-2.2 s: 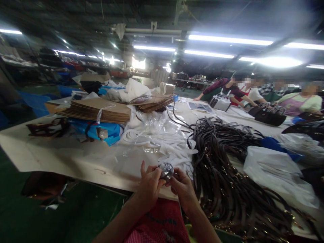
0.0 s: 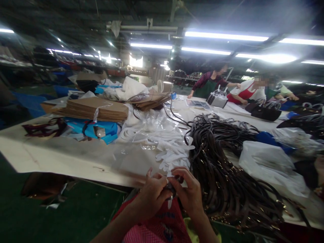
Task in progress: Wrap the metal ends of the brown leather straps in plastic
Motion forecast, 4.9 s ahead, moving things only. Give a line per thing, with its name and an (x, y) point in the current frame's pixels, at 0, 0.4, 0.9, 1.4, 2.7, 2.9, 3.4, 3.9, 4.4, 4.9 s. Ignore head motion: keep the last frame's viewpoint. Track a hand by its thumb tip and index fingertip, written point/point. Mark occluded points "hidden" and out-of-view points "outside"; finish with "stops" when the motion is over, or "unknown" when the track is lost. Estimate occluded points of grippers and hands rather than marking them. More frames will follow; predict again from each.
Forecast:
coiled brown leather strap: (171, 186) (165, 176) (162, 184) (163, 186) (165, 193) (164, 194) (163, 196) (161, 203) (161, 209) (160, 210)
white wrapping strip: (170, 197) (170, 175) (164, 179) (162, 179) (167, 185) (167, 186) (166, 190) (165, 201) (166, 203) (165, 204)
left hand: (169, 191)/(170, 194) (168, 188)/(172, 191) (162, 190)/(165, 191) (164, 192)/(166, 192) (164, 197)/(164, 200) (164, 198)/(165, 202) (163, 200)/(162, 206) (165, 205)/(167, 208) (167, 201)/(171, 201) (164, 197)/(167, 205)
right hand: (171, 177)/(170, 176) (165, 178)/(167, 173) (164, 179)/(163, 171) (164, 176)/(163, 172) (165, 186)/(164, 177) (165, 186)/(166, 182) (167, 186)/(169, 191) (166, 190)/(165, 196) (169, 192)/(166, 198) (168, 194)/(167, 200)

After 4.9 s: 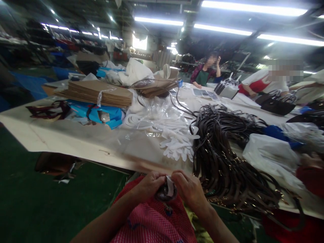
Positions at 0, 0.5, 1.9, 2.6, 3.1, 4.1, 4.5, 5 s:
coiled brown leather strap: (166, 191) (166, 188) (166, 181) (165, 179) (157, 175) (161, 165) (162, 167) (164, 161)
white wrapping strip: (170, 186) (169, 184) (166, 171) (166, 190) (188, 184) (182, 149) hidden hidden
white wrapping strip: hidden hidden hidden hidden hidden hidden (183, 150) (188, 186)
left hand: (170, 180)/(172, 188) (169, 178)/(171, 184) (164, 167)/(164, 175) (165, 163)/(166, 172) (156, 159)/(158, 166) (160, 150)/(161, 158) (162, 151)/(161, 158) (160, 148)/(161, 154)
right hand: (174, 178)/(172, 183) (172, 175)/(171, 179) (165, 181)/(168, 176) (172, 188)/(172, 173) (217, 178)/(212, 189) (185, 151)/(181, 148) (185, 146)/(184, 148) (183, 178)/(180, 180)

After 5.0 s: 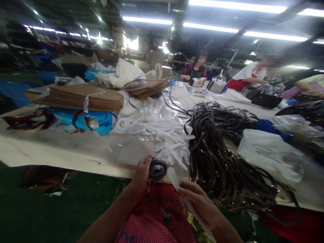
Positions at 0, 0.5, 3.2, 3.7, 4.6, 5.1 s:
coiled brown leather strap: (157, 169) (164, 174) hidden hidden (180, 193) (178, 194)
white wrapping strip: (183, 196) (171, 212) hidden hidden (185, 190) (184, 192)
left hand: (153, 155)/(154, 161) (159, 164)/(162, 172) unknown
right hand: (177, 188)/(174, 190) (166, 193)/(164, 197) unknown

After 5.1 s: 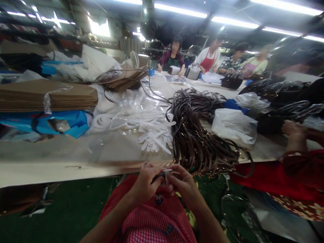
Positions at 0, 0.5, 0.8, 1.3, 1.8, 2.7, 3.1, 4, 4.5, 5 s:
coiled brown leather strap: (162, 178) (161, 181) (162, 181) (163, 182) (163, 180) (160, 181) (159, 179) (160, 187) (160, 193) (177, 196)
white wrapping strip: (167, 174) (166, 176) (167, 175) (166, 177) (166, 175) (161, 174) (159, 174) (157, 175) (155, 175) (169, 179)
left hand: (163, 180)/(168, 179) (163, 181)/(171, 177) (161, 183)/(172, 174) (161, 183)/(170, 174) (160, 180)/(168, 177) (157, 172)/(159, 179) (153, 176)/(158, 179) unknown
right hand: (167, 174)/(168, 171) (167, 177)/(167, 172) (167, 175)/(168, 175) (170, 175)/(171, 178) (168, 180)/(166, 170) (162, 173)/(162, 170) (165, 170)/(163, 173) (160, 166)/(159, 168) (157, 162)/(158, 166) (168, 164)/(170, 169)

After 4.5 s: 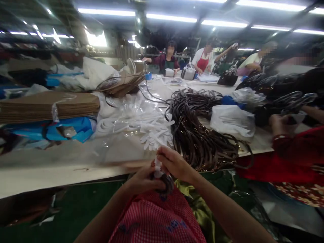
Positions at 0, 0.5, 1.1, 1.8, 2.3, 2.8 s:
coiled brown leather strap: (164, 184) (180, 186) (204, 194) hidden hidden hidden
white wrapping strip: (158, 169) (171, 172) hidden hidden hidden hidden
left hand: (164, 185)/(165, 182) (179, 175)/(178, 183) (159, 174)/(159, 173) (143, 171)/(141, 172) (144, 158)/(146, 159) (136, 145)/(138, 146)
right hand: (159, 157)/(160, 161) (169, 157)/(171, 162) (206, 186)/(209, 190) unknown

